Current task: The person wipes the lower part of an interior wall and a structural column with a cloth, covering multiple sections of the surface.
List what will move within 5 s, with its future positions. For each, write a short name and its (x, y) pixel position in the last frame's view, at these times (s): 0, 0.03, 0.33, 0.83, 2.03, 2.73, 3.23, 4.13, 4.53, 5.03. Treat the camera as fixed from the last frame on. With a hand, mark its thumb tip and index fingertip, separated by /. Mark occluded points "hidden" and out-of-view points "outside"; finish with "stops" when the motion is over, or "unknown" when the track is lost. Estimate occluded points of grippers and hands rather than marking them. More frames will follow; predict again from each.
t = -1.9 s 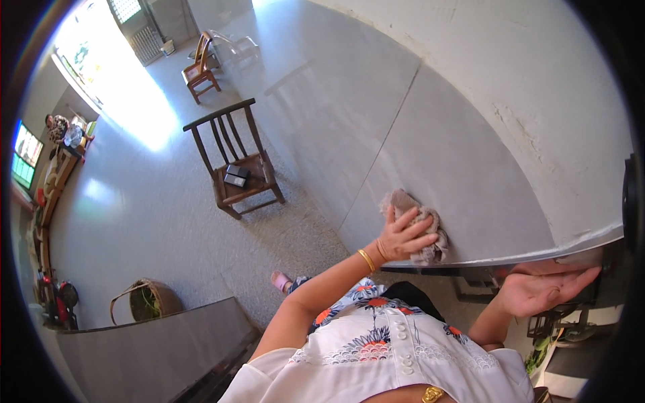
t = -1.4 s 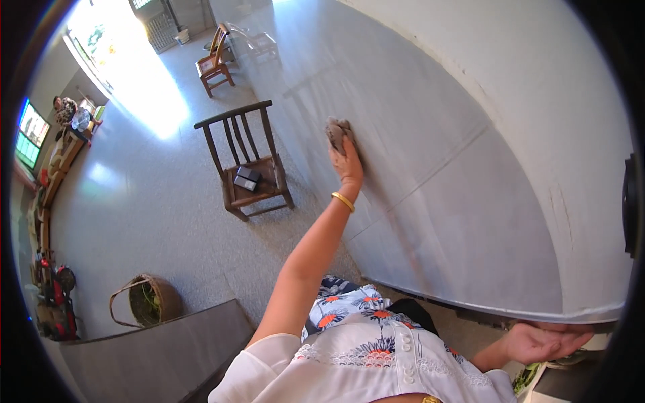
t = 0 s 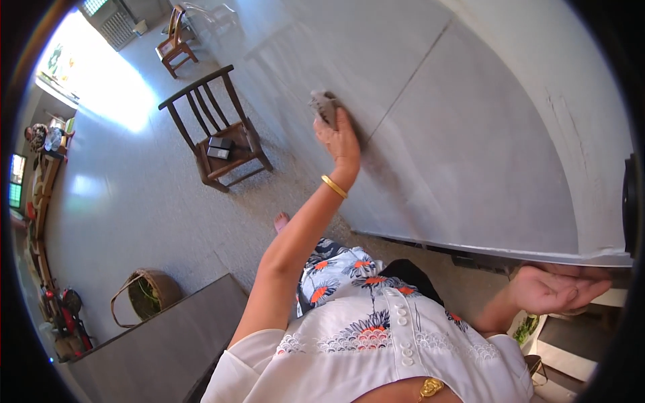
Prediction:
gray-brown cleaning cloth: (326, 108) (336, 108) (423, 216) (334, 150) (440, 85) (416, 74) outside outside (320, 30) outside
left hand: (345, 115)/(323, 117) (354, 118)/(327, 116) (427, 223)/(435, 212) (344, 158)/(335, 150) (443, 103)/(453, 65) (424, 93)/(419, 51) (317, 5)/outside outside (339, 46)/(343, 25) outside
right hand: (579, 289)/(609, 269) (579, 289)/(608, 269) (578, 284)/(608, 266) (580, 274)/(611, 262) (557, 260)/(594, 251) (490, 299)/(529, 306) (443, 181)/(442, 159) (390, 51)/(386, 38) (384, 64)/(376, 55) (358, 42)/(345, 39)

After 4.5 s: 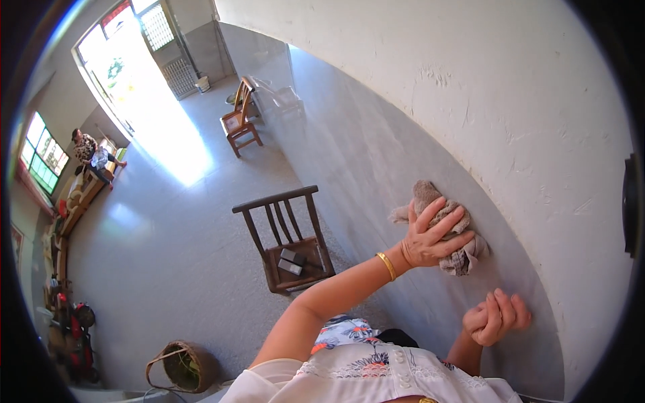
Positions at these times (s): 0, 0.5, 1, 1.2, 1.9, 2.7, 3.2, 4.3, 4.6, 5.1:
gray-brown cleaning cloth: (443, 228) (365, 121) (307, 63) (286, 53) (301, 103) (297, 119) (331, 153) (298, 57) (293, 87) (329, 97)
left hand: (456, 247)/(467, 234) (378, 125)/(360, 106) (321, 65)/(307, 60) (294, 53)/(282, 53) (311, 102)/(299, 101) (305, 122)/(298, 121) (339, 151)/(326, 149) (310, 62)/(296, 53) (301, 88)/(293, 90) (344, 102)/(326, 91)
right hand: (497, 306)/(493, 294) (489, 299)/(481, 291) (462, 228)/(462, 219) (474, 234)/(473, 223) (485, 229)/(481, 220) (489, 233)/(484, 224) (484, 226)/(480, 218) (477, 225)/(475, 218) (475, 219)/(473, 212) (468, 210)/(461, 202)

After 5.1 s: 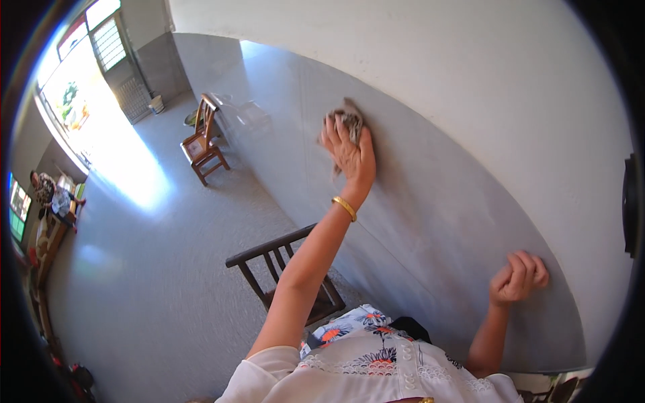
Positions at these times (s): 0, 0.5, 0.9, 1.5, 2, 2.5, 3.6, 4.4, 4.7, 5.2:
gray-brown cleaning cloth: (346, 127) (481, 232) (505, 289) (374, 123) (295, 133) (312, 157) (482, 238) (517, 298) (443, 204) (524, 314)
left hand: (366, 134)/(339, 119) (504, 267)/(503, 221) (504, 305)/(520, 306) (391, 132)/(373, 104) (302, 136)/(293, 133) (319, 156)/(311, 156) (495, 248)/(498, 223) (512, 306)/(527, 307) (465, 222)/(443, 201) (527, 321)/(540, 307)
right hand: (517, 260)/(511, 254) (534, 310)/(532, 300) (553, 332)/(552, 323) (529, 292)/(526, 283) (542, 282)/(538, 274) (540, 284)/(538, 277) (527, 330)/(526, 326) unknown

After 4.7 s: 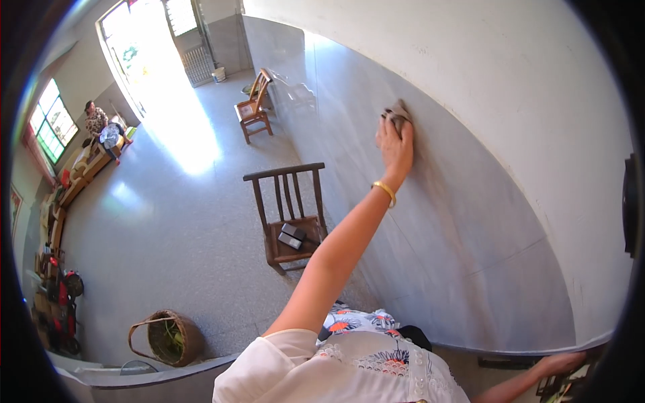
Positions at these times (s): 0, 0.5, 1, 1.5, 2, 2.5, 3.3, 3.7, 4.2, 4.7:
gray-brown cleaning cloth: (397, 117) (484, 233) (544, 310) (464, 311) (473, 320) (479, 246) (429, 266) (391, 211) (450, 291) (453, 224)
left hand: (416, 133)/(399, 117) (494, 255)/(504, 227) (539, 339)/(553, 339) (457, 319)/(469, 331) (472, 327)/(484, 336) (474, 267)/(493, 269) (421, 265)/(436, 278) (394, 204)/(379, 201) (448, 266)/(459, 275) (450, 203)/(462, 205)
right hand: (582, 352)/(582, 346) (581, 350)/(582, 339) (576, 347)/(586, 330) (583, 346)/(589, 329) (582, 350)/(584, 344) stops

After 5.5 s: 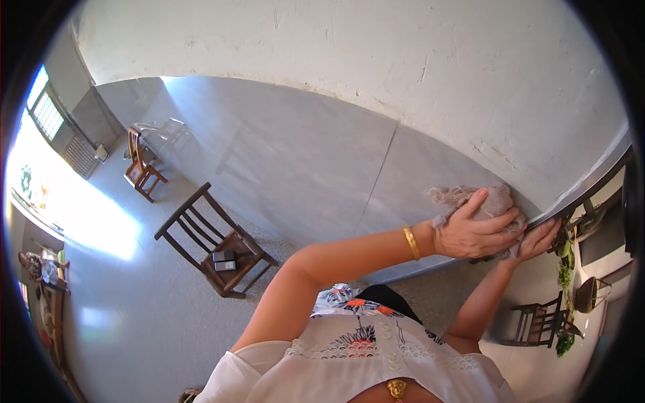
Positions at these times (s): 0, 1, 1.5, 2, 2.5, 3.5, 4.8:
gray-brown cleaning cloth: (482, 214) (324, 132) (360, 161) (252, 104) (197, 95) (154, 84) (167, 77)
left hand: (495, 242)/(511, 235) (318, 138)/(302, 117) (377, 173)/(377, 152) (260, 111)/(240, 89) (202, 96)/(187, 87) (152, 82)/(147, 83) (174, 81)/(162, 77)
right hand: (552, 222)/(556, 211) (555, 223)/(559, 212) (553, 232)/(571, 229) (463, 212)/(482, 202) (272, 113)/(272, 97) (288, 90)/(293, 72) (281, 84)/(285, 67)

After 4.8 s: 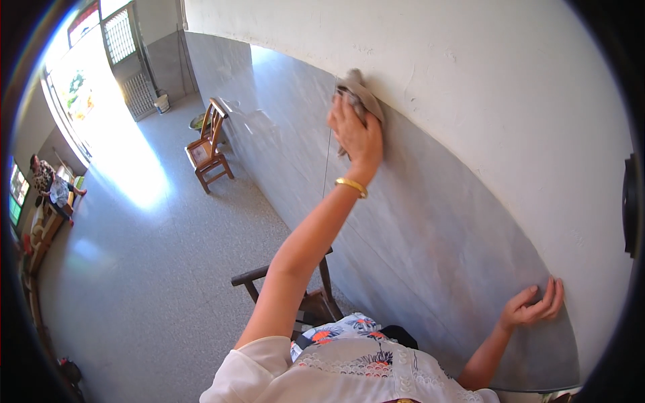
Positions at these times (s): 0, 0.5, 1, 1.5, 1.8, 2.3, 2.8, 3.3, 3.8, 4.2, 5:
gray-brown cleaning cloth: (357, 103) (449, 229) (319, 131) (370, 235) (401, 305) (346, 348) (276, 378) (189, 396) (173, 364) (170, 297) (202, 199)
left hand: (368, 117)/(346, 96) (447, 243)/(463, 246) (326, 135)/(310, 127) (377, 237)/(367, 240) (405, 288)/(409, 293) (340, 341)/(347, 326) (257, 373)/(275, 359) (187, 396)/(193, 381) (170, 368)/(174, 352) (158, 292)/(175, 288) (198, 198)/(201, 189)
right hand: (541, 286)/(554, 278) (541, 287)/(553, 278) (542, 288)/(552, 280) (541, 288)/(553, 280) (533, 291)/(538, 280) (342, 332)/(326, 321) (250, 362)/(240, 360) (186, 393)/(174, 389) (169, 362)/(153, 342) (165, 282)/(163, 274) (199, 197)/(211, 189)

